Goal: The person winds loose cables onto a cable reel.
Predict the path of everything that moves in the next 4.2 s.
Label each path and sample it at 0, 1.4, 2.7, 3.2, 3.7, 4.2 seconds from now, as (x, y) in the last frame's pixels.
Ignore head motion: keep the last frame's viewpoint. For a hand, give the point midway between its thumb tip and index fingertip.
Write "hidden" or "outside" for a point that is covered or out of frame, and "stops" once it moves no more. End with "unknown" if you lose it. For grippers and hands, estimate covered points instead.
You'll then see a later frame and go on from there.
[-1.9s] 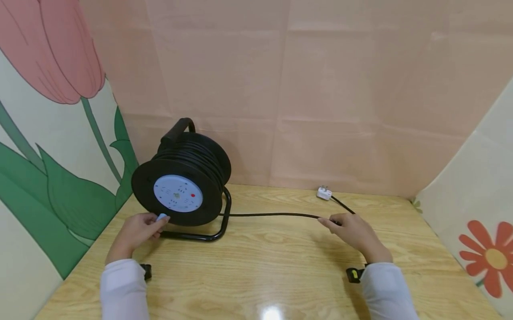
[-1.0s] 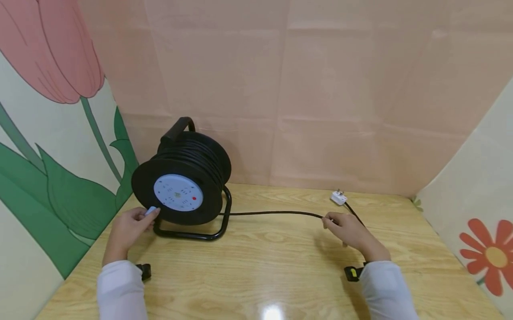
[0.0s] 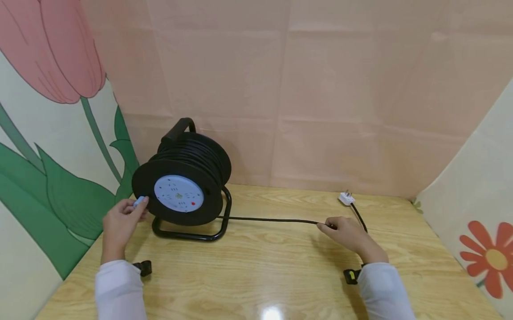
black cable with white plug: (313, 222) (312, 226) (301, 215) (294, 217) (291, 216) (286, 223)
left hand: (158, 204) (150, 185) (163, 171) (171, 171) (182, 170) (190, 172)
right hand: (336, 231) (337, 233) (329, 222) (327, 224) (331, 223) (333, 231)

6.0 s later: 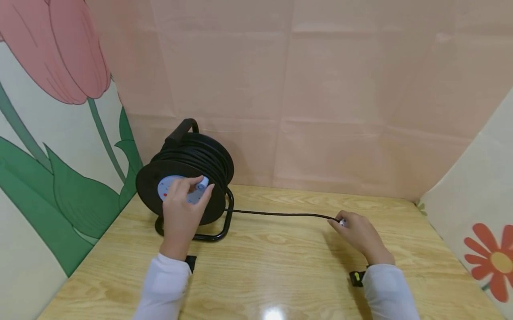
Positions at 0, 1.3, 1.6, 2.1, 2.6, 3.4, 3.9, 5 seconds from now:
black cable with white plug: (285, 214) (280, 213) (277, 216) (275, 219) (273, 219) (268, 222) (263, 226) (250, 223)
left hand: (221, 184) (229, 196) (230, 200) (231, 205) (231, 210) (230, 220) (228, 225) (216, 231)
right hand: (343, 223) (331, 218) (327, 218) (321, 222) (318, 227) (308, 230) (301, 233) (278, 228)

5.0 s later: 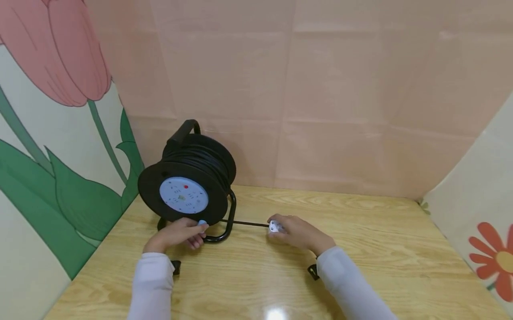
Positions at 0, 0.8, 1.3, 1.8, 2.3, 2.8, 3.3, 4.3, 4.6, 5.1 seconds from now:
black cable with white plug: (253, 224) (247, 225) (245, 220) (240, 222) (238, 223) (236, 224) (233, 223) (219, 224) (220, 223) hidden
left hand: (219, 233) (207, 234) (201, 234) (192, 232) (185, 230) (182, 228) (180, 226) (170, 219) (166, 213) (158, 202)
right hand: (281, 229) (269, 229) (265, 224) (256, 224) (253, 224) (251, 225) (253, 224) (313, 232) (325, 231) (333, 229)

